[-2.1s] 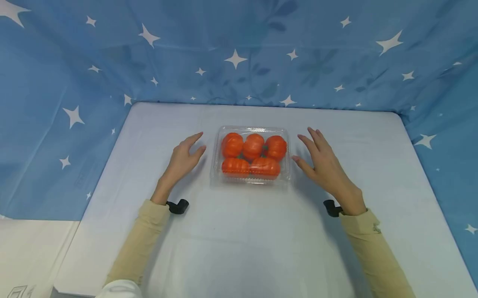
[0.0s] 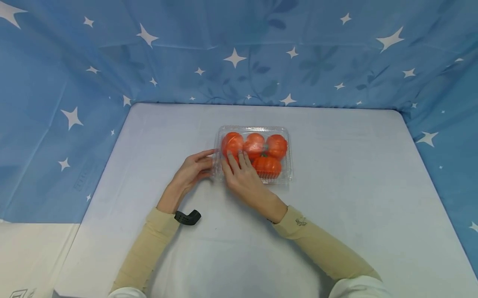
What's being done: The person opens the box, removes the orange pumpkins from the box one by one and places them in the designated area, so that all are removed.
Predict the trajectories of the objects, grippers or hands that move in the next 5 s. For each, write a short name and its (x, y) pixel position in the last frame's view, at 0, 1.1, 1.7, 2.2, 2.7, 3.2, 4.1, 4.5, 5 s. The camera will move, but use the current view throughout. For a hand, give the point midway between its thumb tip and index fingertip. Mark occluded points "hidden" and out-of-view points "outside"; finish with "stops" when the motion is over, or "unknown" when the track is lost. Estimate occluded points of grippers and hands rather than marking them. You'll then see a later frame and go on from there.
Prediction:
right hand: (229, 165) (240, 171) (252, 172) (258, 173) (265, 173) (272, 173) (281, 171) stops

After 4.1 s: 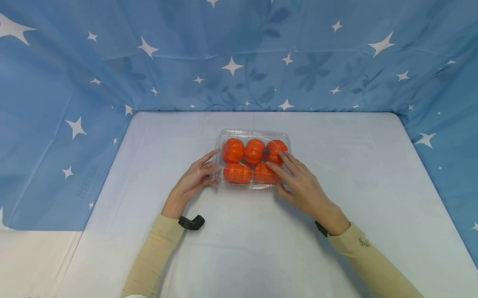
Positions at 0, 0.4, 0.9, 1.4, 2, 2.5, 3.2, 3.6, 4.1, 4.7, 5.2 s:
right hand: (279, 174) (281, 173) (282, 174) (286, 174) (292, 166) (293, 134) (288, 112) (285, 117) (282, 124) (284, 130) (285, 138)

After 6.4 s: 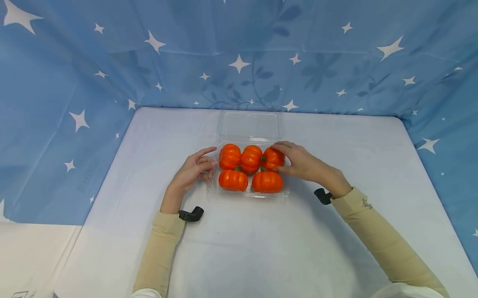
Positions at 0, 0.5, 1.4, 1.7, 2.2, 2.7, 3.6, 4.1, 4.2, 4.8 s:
small orange pumpkin: (273, 158) (274, 158) (279, 157) (280, 156) (282, 154) (286, 152) (295, 138) (299, 138) (300, 138) (309, 138)
right hand: (276, 159) (278, 158) (287, 159) (289, 157) (293, 155) (297, 152) (305, 139) (310, 139) (311, 139) (320, 138)

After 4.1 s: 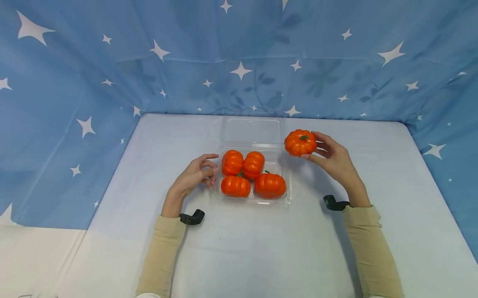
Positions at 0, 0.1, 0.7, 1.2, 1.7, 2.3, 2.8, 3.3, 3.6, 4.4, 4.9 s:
small orange pumpkin: (300, 143) (302, 142) (311, 142) (312, 148) stops
right hand: (311, 144) (313, 144) (322, 143) (323, 148) (321, 151) (323, 153) (321, 148) (307, 150) (299, 152) (278, 170) (272, 179)

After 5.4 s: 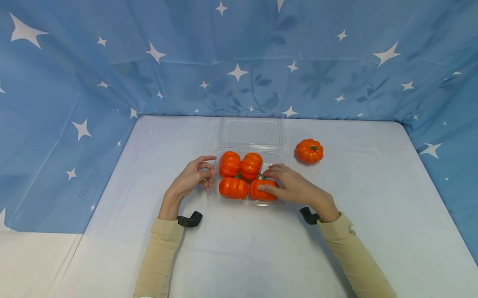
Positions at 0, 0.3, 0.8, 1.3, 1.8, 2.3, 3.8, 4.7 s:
small orange pumpkin: (264, 190) (265, 190) (266, 190) (272, 181) (290, 167) (311, 156) (342, 151) (337, 156)
right hand: (266, 185) (266, 186) (267, 188) (275, 182) (293, 169) (317, 160) (349, 151) (344, 156)

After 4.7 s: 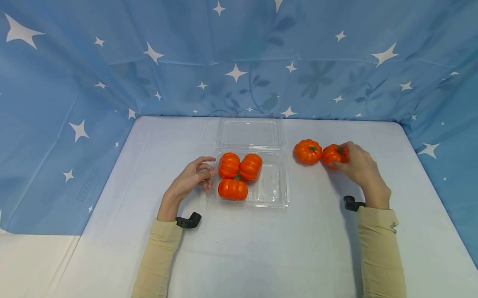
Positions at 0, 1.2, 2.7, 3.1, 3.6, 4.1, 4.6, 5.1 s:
small orange pumpkin: (251, 167) (251, 167) (251, 167) (251, 167) (250, 170) (255, 175) stops
right hand: (342, 156) (333, 148) (273, 152) (258, 155) (252, 159) (258, 167) (261, 173) (263, 175)

